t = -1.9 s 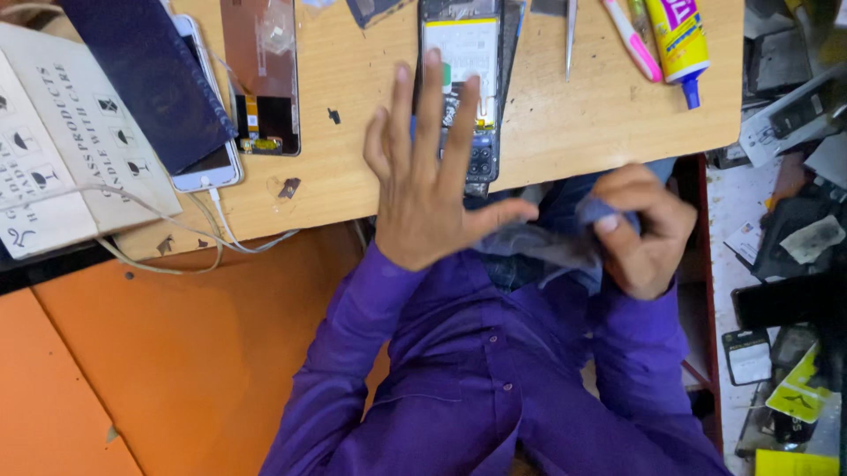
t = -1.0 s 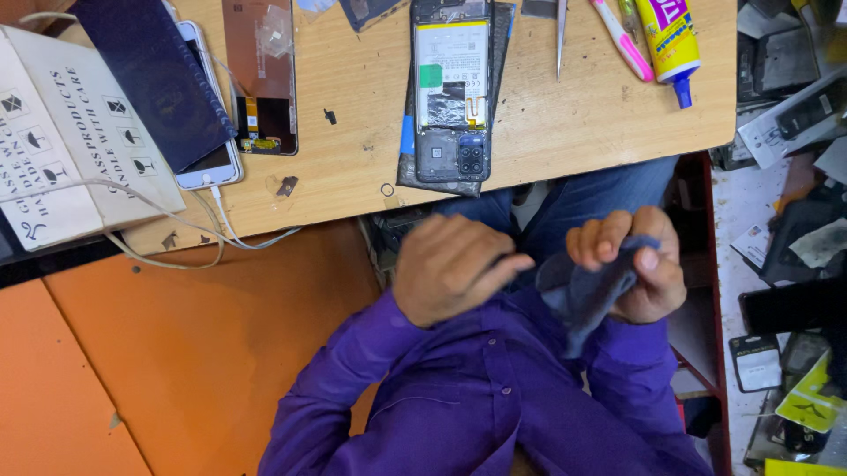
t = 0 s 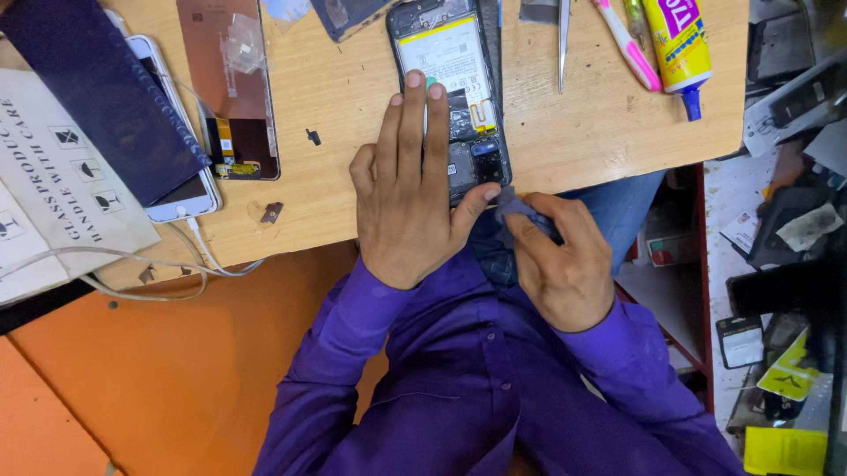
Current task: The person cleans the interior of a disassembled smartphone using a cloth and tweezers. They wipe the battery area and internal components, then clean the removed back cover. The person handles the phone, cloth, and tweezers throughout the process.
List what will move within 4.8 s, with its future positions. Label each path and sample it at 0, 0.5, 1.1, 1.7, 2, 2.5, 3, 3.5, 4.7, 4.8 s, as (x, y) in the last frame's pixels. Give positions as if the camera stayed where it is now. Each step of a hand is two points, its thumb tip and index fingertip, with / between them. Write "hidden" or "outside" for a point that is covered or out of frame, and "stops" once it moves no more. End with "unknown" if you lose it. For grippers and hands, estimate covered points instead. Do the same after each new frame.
opened smartphone with exposed battery: (453, 95) (452, 104) (457, 106) (456, 107) (454, 105) (454, 107) (473, 113) (486, 144) stops
blue-grey cleaning cloth: (519, 214) (521, 183) (524, 195) (523, 194) (525, 194) (519, 191) (536, 219) (633, 153) (564, 133) (564, 131)
flat black pad with blue tape: (494, 59) (494, 59) (494, 59) (494, 59) (494, 59) (494, 59) (494, 59) (546, 167) (543, 174) (543, 174)
left hand: (497, 184)/(433, 97) (495, 185)/(435, 99) (497, 186)/(434, 99) (496, 182)/(433, 93) (497, 180)/(429, 91) (492, 183)/(427, 97) (400, 184)/(472, 103) (500, 191)/(503, 88) (515, 189)/(497, 91) (518, 182)/(491, 85)
right hand: (527, 238)/(515, 216) (538, 221)/(518, 194) (539, 220)/(514, 190) (534, 199)/(509, 173) (539, 203)/(507, 175) (538, 229)/(518, 205) (521, 236)/(534, 222) (614, 151)/(632, 138) (578, 183)/(557, 151) (577, 182)/(555, 154)

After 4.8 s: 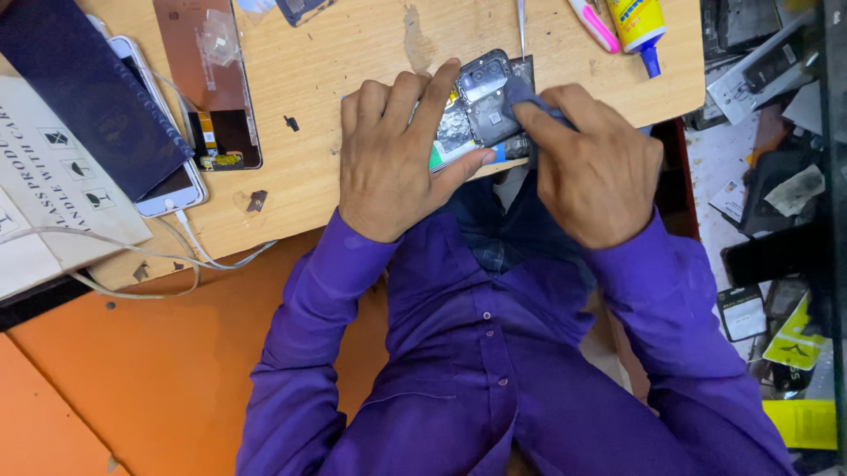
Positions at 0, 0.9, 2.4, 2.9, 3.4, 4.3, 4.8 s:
opened smartphone with exposed battery: (447, 119) (445, 119) (443, 124) (444, 124) (442, 127) (431, 137) (426, 137)
blue-grey cleaning cloth: (529, 100) (531, 119) (530, 103) (536, 133) (527, 116) (493, 164) (495, 118)
left hand: (489, 155)/(450, 59) (488, 157)/(445, 56) (491, 165)/(450, 64) (489, 167)/(450, 65) (485, 174)/(447, 71) (448, 189)/(404, 94) (447, 190)/(406, 95)
right hand: (548, 149)/(523, 123) (546, 134)/(517, 104) (547, 138)/(521, 108) (559, 162)/(529, 132) (549, 156)/(520, 129) (502, 176)/(480, 149) (514, 136)/(496, 118)

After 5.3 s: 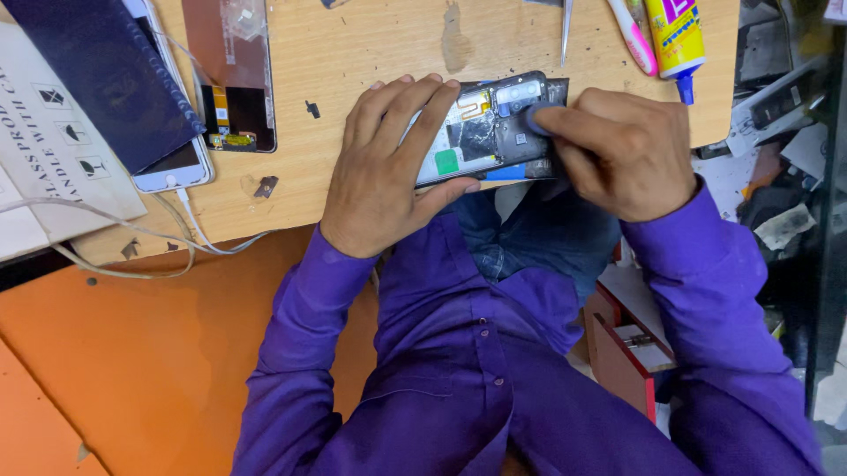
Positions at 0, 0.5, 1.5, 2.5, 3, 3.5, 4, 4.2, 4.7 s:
opened smartphone with exposed battery: (466, 130) (469, 130) (468, 130) (468, 133) (466, 132) (485, 128) (473, 131) stops
blue-grey cleaning cloth: (537, 120) (527, 124) (515, 130) (518, 128) (487, 164) (641, 222) (734, 77) (693, 39) (581, 32)
metal tweezers: (565, 29) (565, 29) (565, 29) (565, 29) (565, 29) (565, 29) (565, 29) (565, 29) (586, 1)
left hand: (472, 189)/(451, 87) (474, 186)/(456, 87) (475, 188)/(455, 86) (475, 186)/(452, 87) (475, 185)/(447, 86) (502, 143)/(522, 114) (448, 122)/(437, 111) (348, 92)/(321, 94) (468, 183)/(448, 109)
right hand: (566, 137)/(551, 118) (565, 148)/(546, 124) (552, 146)/(530, 122) (558, 148)/(542, 128) (526, 181)/(516, 164) (645, 199)/(678, 193) (714, 47)/outside (673, 51)/(701, 17) (592, 0)/outside

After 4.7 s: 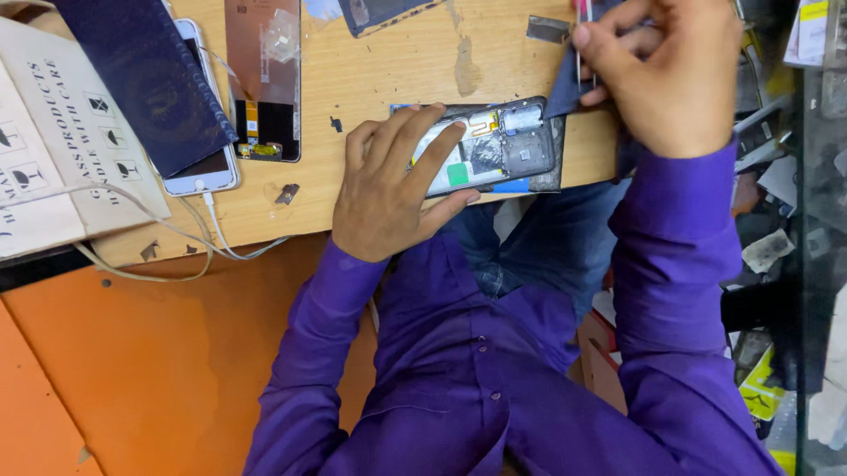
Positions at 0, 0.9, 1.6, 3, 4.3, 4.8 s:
metal tweezers: (582, 37) (553, 194) (538, 197) (520, 183) (516, 179) (509, 162)
left hand: (471, 196)/(456, 127) (473, 195)/(474, 131) stops
right hand: (587, 37)/(609, 17) (532, 164)/(543, 156) (523, 164)/(528, 163) (502, 156)/(514, 154) (512, 172)/(512, 154) (496, 174)/(500, 156)

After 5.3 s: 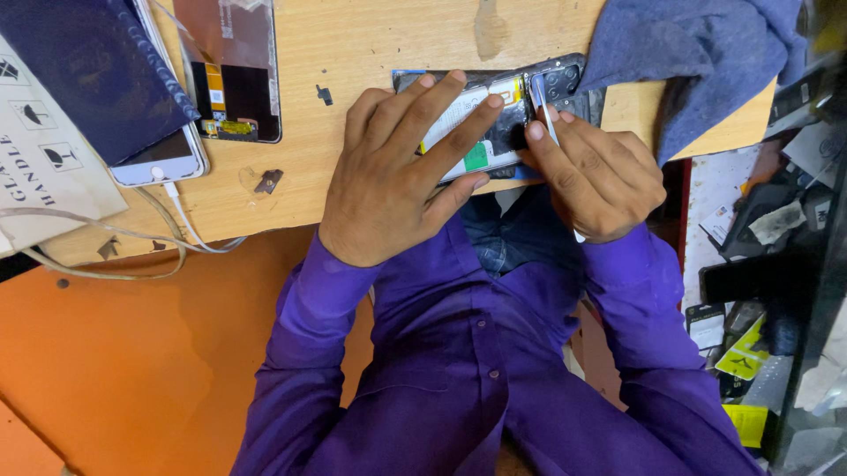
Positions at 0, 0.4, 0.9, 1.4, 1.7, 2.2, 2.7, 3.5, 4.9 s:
metal tweezers: (552, 139) (552, 139) (552, 138) (554, 137) (554, 137) (570, 174) (568, 180) (555, 172) (585, 183)
right hand: (527, 148)/(532, 122) (527, 144)/(531, 121) (528, 142)/(532, 123) (529, 141)/(530, 121) (532, 140)/(532, 122) (555, 151)/(574, 130) (543, 142)/(553, 126) (544, 156)/(547, 134) (550, 169)/(554, 162)

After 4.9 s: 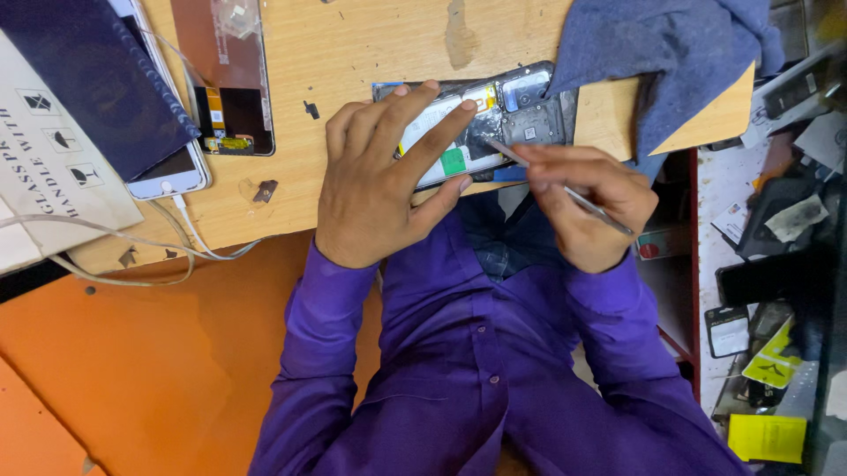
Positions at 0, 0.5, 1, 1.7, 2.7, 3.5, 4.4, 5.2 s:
metal tweezers: (561, 186) (561, 243) (685, 209) (560, 183) (549, 178) (534, 173) (534, 167) (542, 158)
left hand: (465, 179)/(469, 108) (494, 243)/(504, 201) (458, 270)/(429, 266) (494, 169)/(484, 106) (488, 167)/(481, 112) stops
right hand: (528, 175)/(530, 168) (558, 251)/(549, 230) (666, 217)/(671, 182) (533, 156)/(545, 152) (530, 147)/(542, 150) (513, 143)/(524, 146) (512, 128)/(524, 130) (522, 123)/(533, 127)

